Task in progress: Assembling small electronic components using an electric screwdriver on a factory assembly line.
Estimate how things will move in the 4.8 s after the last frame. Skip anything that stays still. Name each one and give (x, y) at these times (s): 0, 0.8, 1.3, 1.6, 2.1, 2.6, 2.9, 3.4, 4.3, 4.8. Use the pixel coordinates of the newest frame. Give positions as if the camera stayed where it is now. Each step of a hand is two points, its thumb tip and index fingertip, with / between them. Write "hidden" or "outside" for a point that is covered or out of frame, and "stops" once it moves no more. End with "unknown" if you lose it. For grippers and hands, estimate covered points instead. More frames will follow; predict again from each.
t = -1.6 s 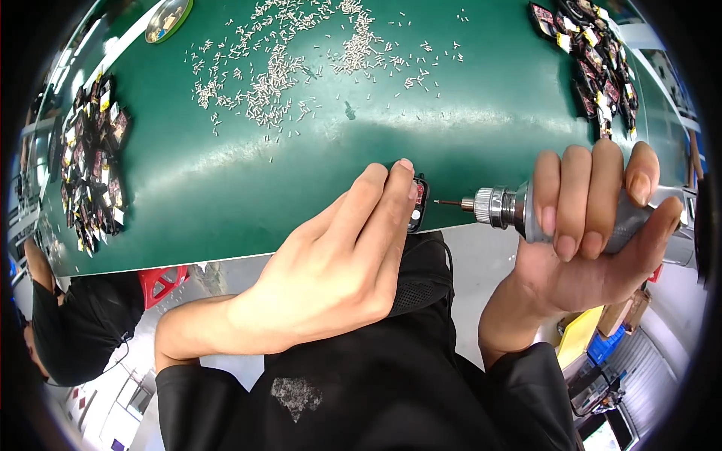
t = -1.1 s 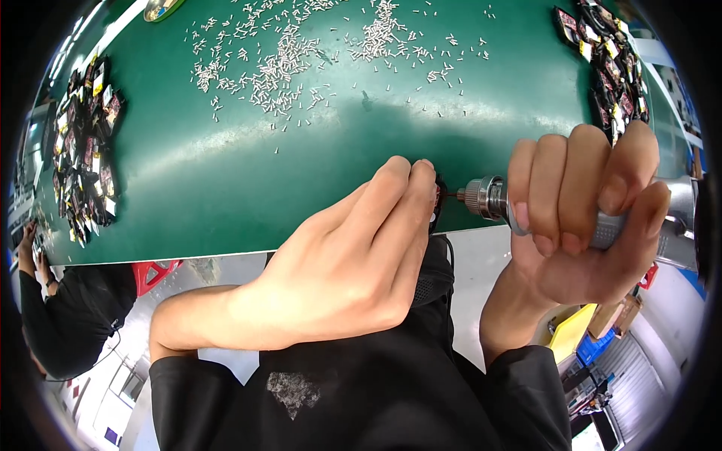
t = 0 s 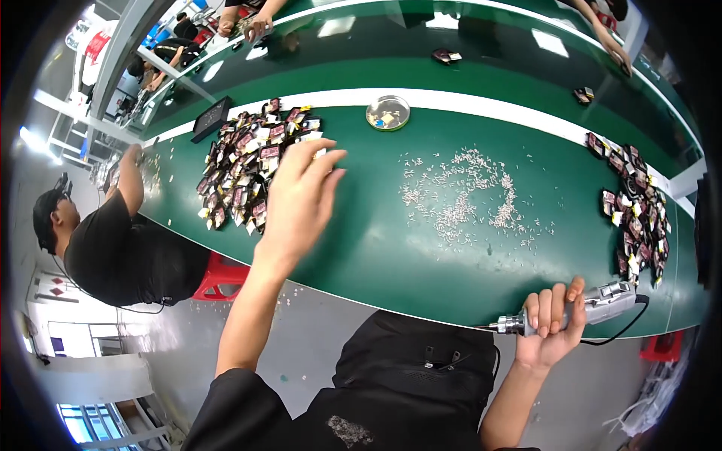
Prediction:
silver electric screwdriver: (573, 312) (571, 316) (570, 317) (569, 317) (568, 319) (571, 346) (566, 345) (573, 336) (564, 316) (565, 338)
small black electronic module: (447, 55) (447, 55) (447, 55) (447, 55) hidden hidden hidden hidden (366, 56) (501, 275)
tiny silver screw: hidden hidden hidden hidden hidden (469, 334) (472, 341) (481, 328) (468, 324) (468, 350)
left hand: (334, 171)/(337, 151) (393, 158)/(396, 150) (394, 158)/(403, 150) (396, 154)/(399, 148) (429, 255)/(445, 243) (466, 330)/(476, 331) (471, 336)/(475, 342) (478, 323)/(483, 312) (371, 62)/(369, 50) (456, 303)/(495, 282)
right hand: (583, 294)/(574, 298) (581, 300)/(571, 304) (582, 300)/(572, 304) (583, 300)/(573, 304) (586, 298)/(576, 303) (624, 329)/(613, 330) (620, 326)/(609, 327) (619, 318)/(608, 315) (572, 302)/(561, 305) (581, 327)/(570, 330)

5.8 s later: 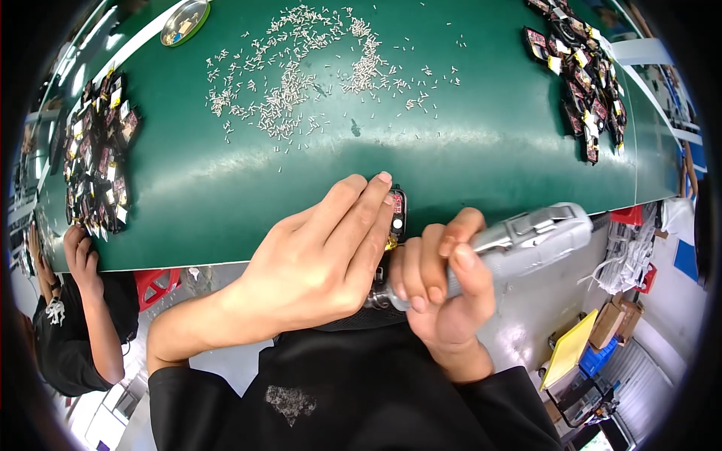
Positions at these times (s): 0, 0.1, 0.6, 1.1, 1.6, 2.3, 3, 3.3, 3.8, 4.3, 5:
silver electric screwdriver: (487, 254) (533, 263) (543, 210) (525, 185) (590, 225) (525, 205) (524, 210) (522, 209) (531, 247) (535, 268) (535, 271)
small black electronic module: (395, 214) (397, 214) (402, 212) (397, 210) (165, 171) hidden hidden hidden hidden hidden hidden
tiny silver screw: hidden hidden hidden hidden hidden hidden hidden hidden (338, 232) (359, 282) (364, 290)
left hand: (357, 232)/(380, 199) (353, 239)/(380, 201) (352, 240)/(382, 201) (350, 238)/(382, 194) (162, 205)/(139, 159) (204, 72)/(207, 56) (208, 80)/(209, 74) (255, 177)/(269, 171) (328, 233)/(335, 220) (347, 275)/(365, 278) (344, 274)/(362, 305)
right hand: (471, 250)/(461, 247) (552, 257)/(523, 249) (626, 178)/(575, 180) (555, 163)/(512, 171) (618, 207)/(599, 198) (537, 179)/(522, 184) (542, 183)/(526, 189) (549, 177)/(535, 183) (594, 209)/(582, 215) (635, 251)/(617, 246) (635, 249)/(617, 246)

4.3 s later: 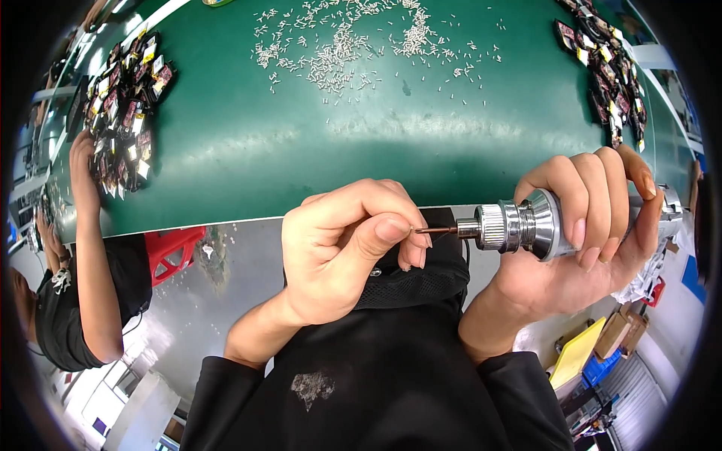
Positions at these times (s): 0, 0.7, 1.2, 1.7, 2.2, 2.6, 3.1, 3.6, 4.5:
silver electric screwdriver: (581, 221) (580, 224) (586, 233) (572, 194) (553, 177) (561, 180) (556, 223) (523, 231) (595, 224)
small black electronic module: hidden hidden hidden hidden outside outside (442, 148) (442, 157) (448, 187)
tiny silver screw: (414, 231) (420, 238) (440, 230) (425, 213) (410, 198) (417, 205) (418, 253) (436, 238) (466, 212)
left hand: (405, 220)/(418, 229) (405, 216)/(413, 259) (431, 222)/(422, 233) (253, 77)/(268, 82) outside outside (406, 178)/(445, 130) (400, 162)/(430, 133) (394, 206)/(429, 169)
right hand: (663, 204)/(649, 199) (662, 203)/(648, 198) (657, 221)/(642, 214) (602, 165)/(590, 164) (561, 154)/(547, 156) (564, 158)/(551, 162) (567, 204)/(554, 205) (519, 210)/(508, 207) (663, 218)/(635, 208)

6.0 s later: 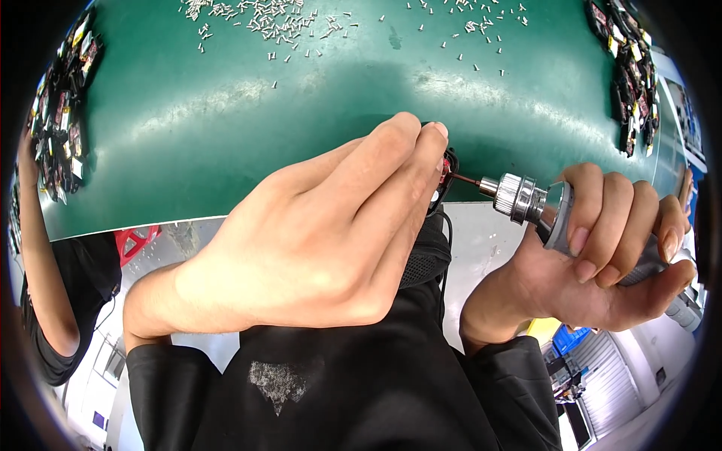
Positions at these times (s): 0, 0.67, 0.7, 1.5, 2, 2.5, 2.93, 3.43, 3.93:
silver electric screwdriver: (609, 231) (605, 236) (605, 235) (606, 231) (609, 217) (609, 204) (683, 259) (617, 183) (595, 176)
left hand: (363, 197)/(412, 154) (374, 194)/(418, 155) (375, 193)/(418, 156) (382, 192)/(416, 157) (380, 197)/(415, 155) (380, 203)/(421, 162) (371, 203)/(410, 158) unknown
right hand: (686, 280)/(665, 248) (685, 280)/(669, 252) (684, 280)/(669, 250) (684, 276)/(670, 245) (690, 261)/(674, 229) (697, 237)/(669, 219) (695, 233)/(656, 198) (646, 164)/(623, 166) (615, 151)/(602, 149)

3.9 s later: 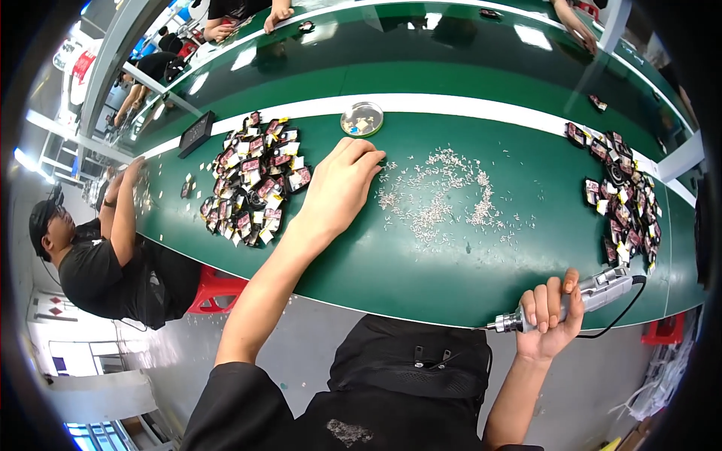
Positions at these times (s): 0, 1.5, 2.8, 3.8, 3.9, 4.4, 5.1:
silver electric screwdriver: (566, 304) (573, 333) (590, 307) (578, 351) (571, 358) (553, 349) (601, 326)
small black electronic module: (598, 103) (598, 103) (598, 103) (551, 308) (547, 313) (545, 311) (531, 304)
tiny silver screw: hidden (474, 330) (505, 307) (494, 361) (485, 367) (505, 347) (532, 314)
left hand: (375, 169)/(380, 156) (474, 323)/(467, 335) (540, 106)/(536, 96) (492, 318)/(528, 299) (490, 319)/(525, 300) (493, 318)/(517, 302) (477, 329)/(507, 306)
right hand: (579, 287)/(570, 288) (621, 319)/(612, 319) (600, 292)/(592, 294) (594, 341)/(586, 342) (585, 348)/(577, 350) (539, 337)/(535, 335) (645, 319)/(623, 317)

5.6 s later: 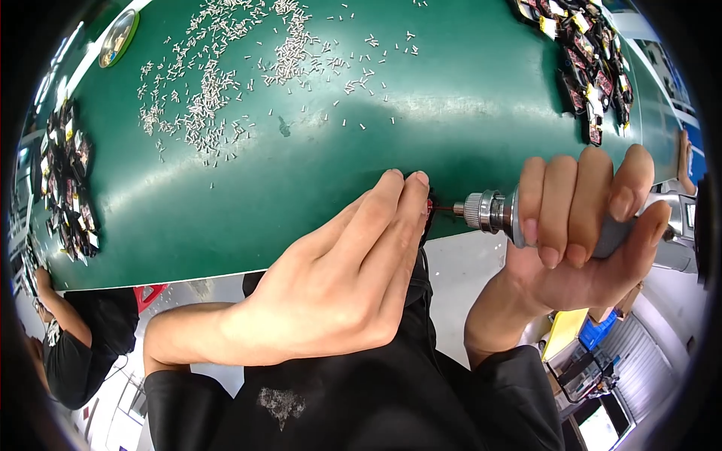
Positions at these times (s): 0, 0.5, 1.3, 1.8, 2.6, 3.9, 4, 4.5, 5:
silver electric screwdriver: (587, 218) (638, 224) (529, 189) (525, 197) (522, 204) (542, 320) (541, 325) (587, 229) (571, 184)
small black electronic module: (426, 214) (419, 216) (37, 199) hidden hidden hidden hidden hidden hidden
tiny silver screw: hidden hidden hidden hidden hidden (332, 295) (342, 290) (376, 241) (398, 211)
left hand: (368, 247)/(400, 205) (376, 239)/(405, 197) (45, 198)/(37, 186) (139, 98)/(142, 81) (131, 87)/(127, 82) (323, 288)/(322, 290) (331, 281)/(323, 284) (245, 167)/(245, 158) unknown
right hand: (672, 212)/(626, 216) (634, 230)/(593, 204) (550, 157)/(527, 166) (552, 165)/(531, 174) (553, 169)/(531, 178) (652, 311)/(632, 314) (650, 320)/(628, 326) (623, 193)/(613, 194) (575, 166)/(559, 168)

